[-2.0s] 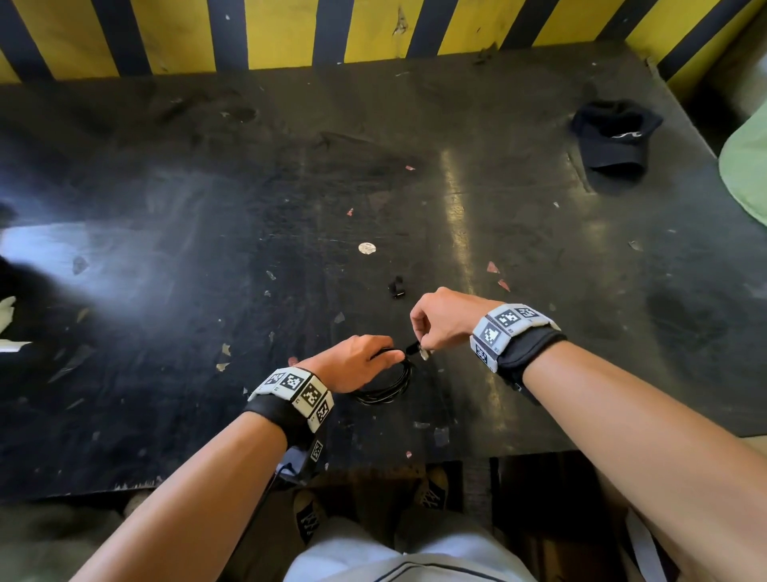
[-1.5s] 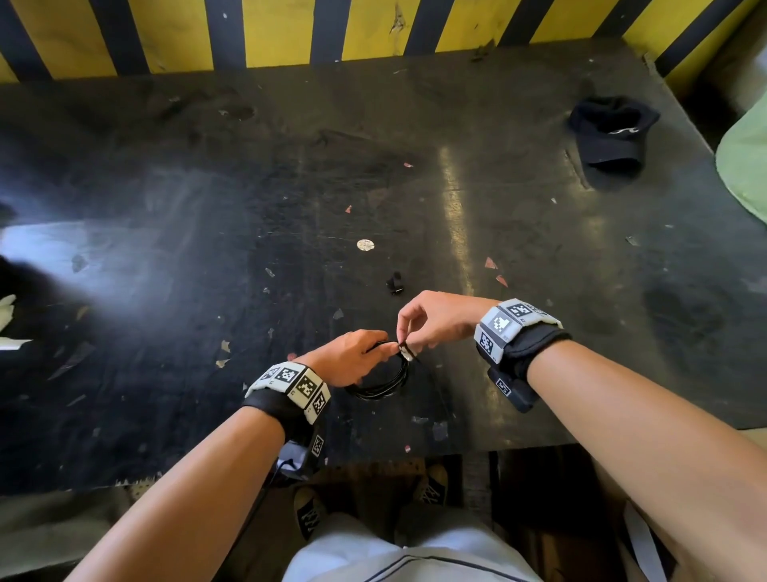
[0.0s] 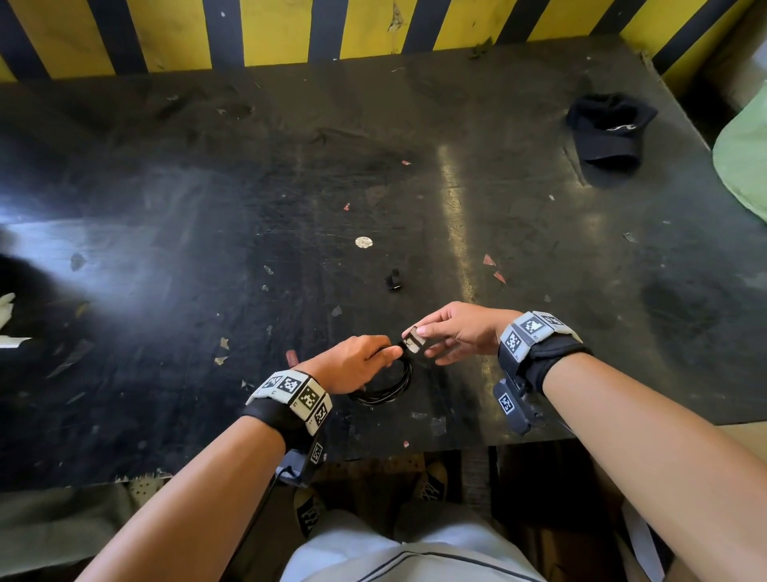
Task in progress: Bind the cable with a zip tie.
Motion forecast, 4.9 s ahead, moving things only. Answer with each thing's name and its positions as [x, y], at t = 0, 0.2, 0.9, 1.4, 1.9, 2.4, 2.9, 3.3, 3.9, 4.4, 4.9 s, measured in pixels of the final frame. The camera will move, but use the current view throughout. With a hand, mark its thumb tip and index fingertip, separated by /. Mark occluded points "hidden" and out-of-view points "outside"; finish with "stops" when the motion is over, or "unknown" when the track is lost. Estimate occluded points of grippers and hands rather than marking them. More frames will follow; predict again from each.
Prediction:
coiled black cable: [382, 377] [385, 378] [375, 349] [375, 346] [374, 373] [376, 374] [373, 371] [374, 377] [367, 379] stops
black tie strap with pale tab: [412, 342] [417, 345] [418, 349] [415, 333] [407, 344] [406, 348] [406, 349] [400, 355] [398, 362] [412, 344] [411, 346]
left hand: [399, 347]/[383, 365] [403, 351]/[386, 369] [375, 315]/[370, 337] [377, 311]/[369, 334] [389, 341]/[375, 360] [394, 346]/[380, 362] [391, 345]/[378, 361] [392, 349]/[377, 367] [383, 352]/[373, 369] [384, 350]/[370, 369] [387, 356]/[372, 375]
right hand: [417, 332]/[405, 336] [420, 335]/[409, 338] [426, 341]/[417, 345] [426, 329]/[420, 327] [418, 342]/[421, 342] [418, 343]/[419, 342] [419, 347]/[412, 346] [407, 359]/[407, 354] [409, 359]/[393, 362] [421, 344]/[423, 341] [419, 350]/[422, 347]

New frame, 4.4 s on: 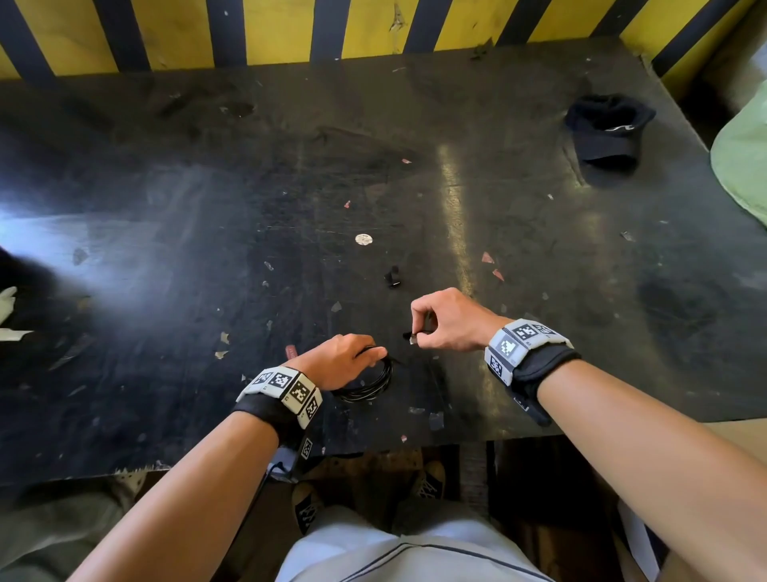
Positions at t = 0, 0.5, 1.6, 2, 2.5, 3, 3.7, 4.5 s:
coiled black cable: [363, 376] [365, 376] [363, 390] [362, 389] [367, 382] [364, 378] [374, 376] [377, 384]
black tie strap with pale tab: [410, 338] [409, 340] [420, 364] [415, 362] [415, 358] [416, 355] [412, 342] [407, 369]
left hand: [382, 344]/[368, 363] [385, 350]/[370, 369] [382, 362]/[367, 381] [383, 360]/[367, 378] [389, 357]/[375, 374] [386, 349]/[371, 369] [396, 348]/[380, 366] [395, 354]/[389, 369]
right hand: [419, 338]/[422, 336] [417, 345]/[420, 342] [426, 364]/[425, 363] [428, 367]/[427, 363] [432, 369]/[431, 363] [425, 368]/[426, 364] [416, 336]/[410, 336] [401, 357]/[394, 359]

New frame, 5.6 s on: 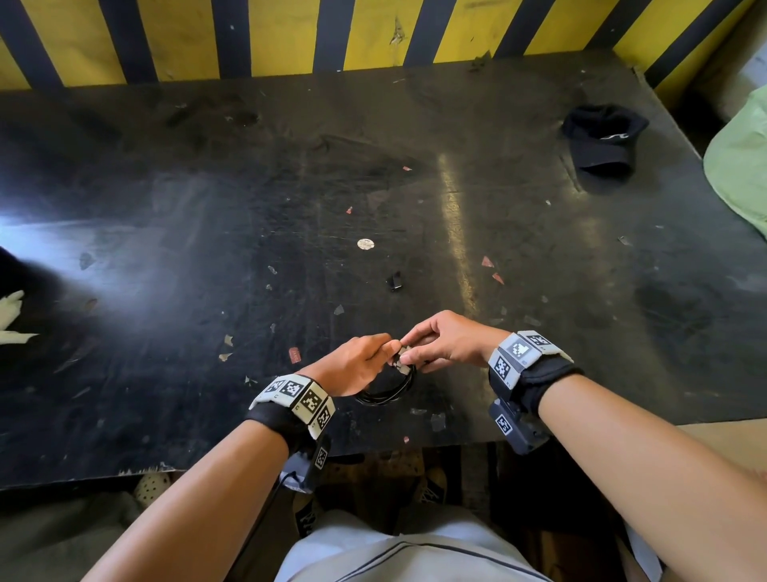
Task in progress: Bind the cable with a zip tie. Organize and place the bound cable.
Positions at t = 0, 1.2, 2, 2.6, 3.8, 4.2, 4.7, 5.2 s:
coiled black cable: [385, 377] [457, 302] [456, 301] [430, 302] [429, 325] [431, 319] [437, 322] [437, 331]
black tie strap with pale tab: [401, 362] [473, 302] [474, 300] [445, 304] [447, 322] [448, 318] [454, 321] [455, 330]
black tie strap with pale tab: [394, 282] [396, 280] [414, 280] [402, 297] [388, 330] [391, 315] [386, 316] [385, 326]
left hand: [398, 342]/[388, 364] [400, 287]/[389, 285] [407, 272]/[402, 269] [394, 294]/[405, 285] [392, 336]/[384, 333] [399, 321]/[388, 317] [392, 321]/[396, 318] [393, 330]/[394, 324]
right hand: [403, 358]/[399, 349] [467, 295]/[471, 287] [468, 297]/[472, 287] [445, 298]/[447, 288] [443, 318]/[447, 309] [444, 313]/[448, 303] [451, 316]/[455, 306] [450, 324]/[454, 313]

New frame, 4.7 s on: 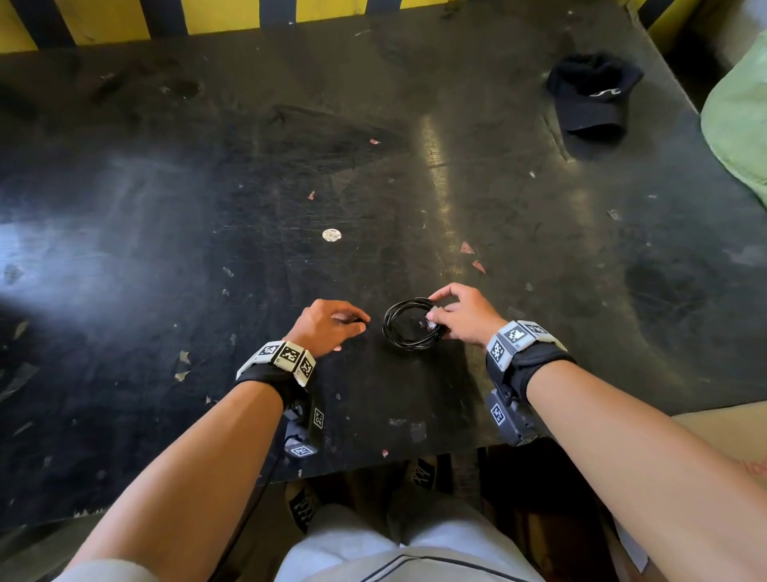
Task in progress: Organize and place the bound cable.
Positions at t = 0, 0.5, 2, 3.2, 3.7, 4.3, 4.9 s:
coiled black cable: [412, 324] [414, 333] [387, 356] [393, 352] [394, 355] [396, 356] [393, 349]
black tie strap with pale tab: [431, 322] [433, 331] [400, 334] hidden hidden hidden hidden
black tie strap with pale tab: [356, 319] [357, 330] [367, 331] [367, 328] [362, 334] [366, 328] [368, 324]
right hand: [427, 316]/[431, 305] [426, 324]/[430, 313] [396, 343]/[380, 330] [397, 339]/[378, 331] [393, 340]/[371, 340] [396, 340]/[377, 332] [391, 335]/[376, 332]

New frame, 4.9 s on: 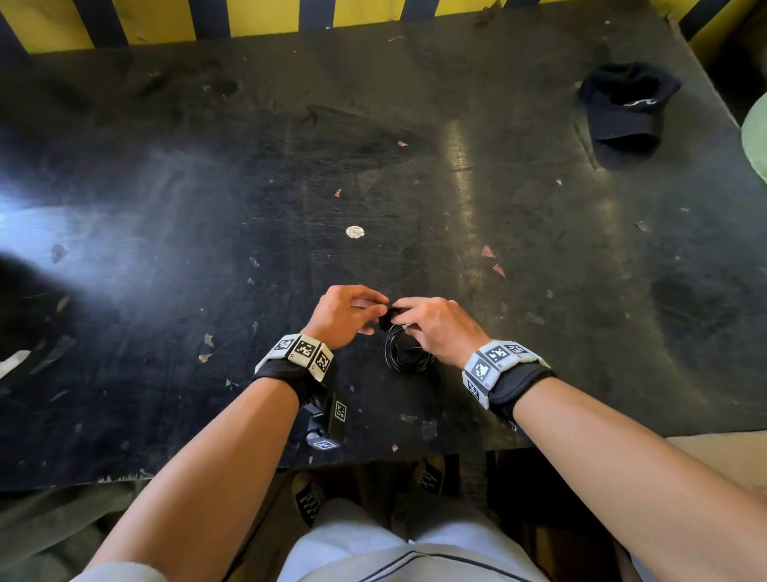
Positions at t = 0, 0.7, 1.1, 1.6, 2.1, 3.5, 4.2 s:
coiled black cable: [409, 346] [406, 348] [411, 352] [424, 343] [417, 339] [420, 319] [417, 317]
black tie strap with pale tab: hidden hidden hidden hidden [432, 318] [441, 309] [437, 303]
black tie strap with pale tab: [386, 319] [381, 324] [372, 311] [400, 328] [382, 311] [393, 315] [398, 315]
left hand: [383, 310]/[385, 304] [379, 311]/[379, 306] [359, 298]/[360, 291] [392, 326]/[389, 338] [375, 315]/[370, 324] [382, 303]/[389, 314] [397, 307]/[402, 306]
right hand: [408, 331]/[393, 327] [411, 328]/[389, 336] [413, 329]/[390, 332] [427, 323]/[410, 313] [427, 320]/[419, 302] [436, 303]/[433, 290] [435, 301]/[430, 289]

